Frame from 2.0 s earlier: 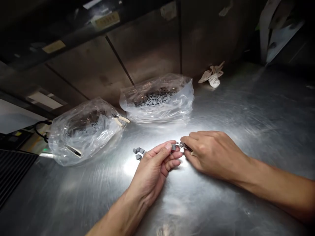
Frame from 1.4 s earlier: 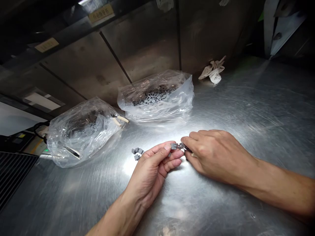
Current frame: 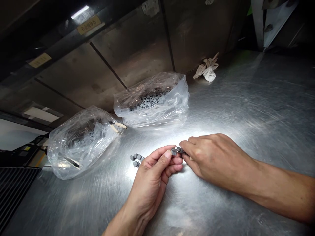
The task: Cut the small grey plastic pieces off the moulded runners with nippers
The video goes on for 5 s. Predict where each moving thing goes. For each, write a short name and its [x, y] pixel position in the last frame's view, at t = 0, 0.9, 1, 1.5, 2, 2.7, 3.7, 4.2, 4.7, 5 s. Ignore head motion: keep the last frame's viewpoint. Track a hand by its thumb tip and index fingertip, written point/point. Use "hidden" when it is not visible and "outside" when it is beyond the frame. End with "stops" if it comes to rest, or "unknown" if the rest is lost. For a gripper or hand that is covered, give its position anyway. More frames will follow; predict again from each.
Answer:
metal nippers with cream handles: [181, 151] [181, 152] [181, 151] [184, 141] [183, 142] [182, 144] [181, 151] [180, 153] stops
left hand: [172, 151]/[175, 147] [175, 152]/[176, 146] [174, 152]/[177, 146] [173, 152]/[177, 149] [169, 152]/[173, 146] [171, 153]/[174, 151] [166, 149]/[172, 151] [168, 150]/[175, 145] [171, 151]/[174, 147] [170, 151]/[175, 148]
right hand: [189, 151]/[188, 155] [188, 153]/[189, 157] [189, 153]/[189, 157] [189, 143]/[194, 150] [186, 145]/[192, 150] [185, 147]/[190, 151] [184, 153]/[187, 157] [184, 155]/[187, 159] stops

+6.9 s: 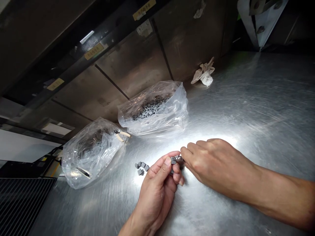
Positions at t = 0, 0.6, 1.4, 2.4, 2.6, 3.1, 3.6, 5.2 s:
metal nippers with cream handles: [180, 159] [180, 160] [181, 159] [181, 162] [181, 161] [181, 161] [181, 163] [178, 135]
left hand: [171, 159]/[180, 154] [170, 158]/[177, 153] [170, 158]/[178, 153] [169, 157]/[176, 152] [169, 157]/[176, 152] [170, 158]/[177, 154] [170, 158]/[178, 154] [153, 112]/[155, 113]
right hand: [192, 158]/[191, 163] [188, 160]/[191, 165] [189, 157]/[190, 162] [190, 160]/[192, 167] [188, 161]/[190, 165] [188, 161]/[190, 166] [192, 161]/[193, 168] [183, 145]/[181, 138]

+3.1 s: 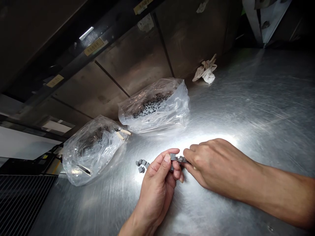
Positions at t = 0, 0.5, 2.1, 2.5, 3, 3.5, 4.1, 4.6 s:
metal nippers with cream handles: [182, 159] [182, 160] [179, 132] [180, 147] [184, 137] [180, 148] [176, 149] [176, 150]
left hand: [171, 156]/[178, 151] [171, 156]/[179, 152] [154, 109]/[157, 110] [175, 144]/[179, 159] outside outside [141, 175]/[144, 172] [138, 169]/[139, 157]
right hand: [189, 159]/[191, 164] [193, 159]/[194, 166] [184, 142]/[182, 136] [183, 153]/[182, 150] [191, 147]/[187, 142] [184, 159]/[177, 148] [184, 161]/[173, 146] [184, 164]/[172, 151]

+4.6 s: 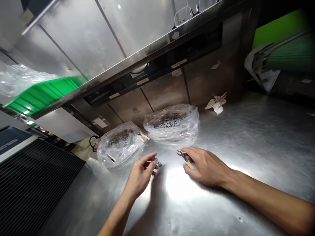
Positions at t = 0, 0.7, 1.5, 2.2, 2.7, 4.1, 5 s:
metal nippers with cream handles: [184, 155] [184, 162] [185, 165] [186, 166] [186, 168] [186, 168] [188, 170]
small grey plastic piece: hidden [173, 161] [177, 164] [177, 164] [178, 165] [180, 166] [182, 168]
left hand: [157, 160]/[157, 154] [177, 163]/[176, 159] [180, 166]/[179, 161] [181, 166]/[179, 160] [182, 167]/[180, 162] [184, 170]/[182, 162] [183, 170]/[182, 163]
right hand: [188, 165]/[181, 156] [191, 166]/[182, 158] [193, 167]/[183, 160] [195, 167]/[185, 162] [194, 169]/[185, 164] [197, 170]/[191, 169] [200, 172]/[195, 173]

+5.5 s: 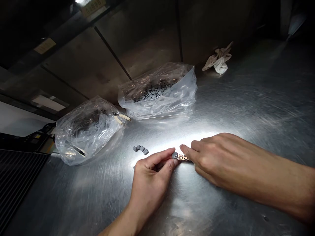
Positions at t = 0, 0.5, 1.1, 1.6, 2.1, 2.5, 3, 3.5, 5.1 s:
metal nippers with cream handles: [183, 157] [183, 155] [183, 155] [183, 155] [186, 150] [185, 151] [183, 149] [183, 149] [181, 155]
small grey plastic piece: [175, 155] [174, 155] [175, 156] [175, 156] [171, 154] [169, 153] [165, 151] [168, 152] [173, 156]
left hand: [179, 160]/[176, 150] [181, 160]/[176, 151] [181, 160]/[177, 151] [181, 161]/[177, 151] [178, 157]/[174, 149] [171, 154]/[171, 149] [167, 151]/[167, 144] [169, 153]/[170, 146] [171, 157]/[177, 150]
right hand: [201, 157]/[194, 161] [197, 154]/[192, 157] [200, 153]/[194, 158] [200, 155]/[194, 159] [198, 154]/[194, 152] [196, 156]/[194, 154] [194, 153]/[191, 153] [193, 154]/[192, 154] [195, 154]/[191, 158]

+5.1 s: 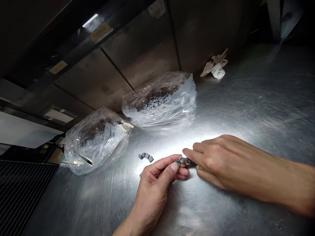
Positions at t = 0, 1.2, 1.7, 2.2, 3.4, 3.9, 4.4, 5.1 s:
metal nippers with cream handles: [186, 161] hidden [186, 155] [184, 148] [186, 158] [185, 159] stops
small grey plastic piece: hidden hidden hidden [166, 152] [172, 158] stops
left hand: [176, 164]/[182, 156] [128, 158]/[130, 152] [146, 176]/[145, 179] [164, 154]/[163, 144] [171, 157]/[172, 154] [172, 156]/[173, 155] [172, 156]/[175, 156] [171, 156]/[176, 156]

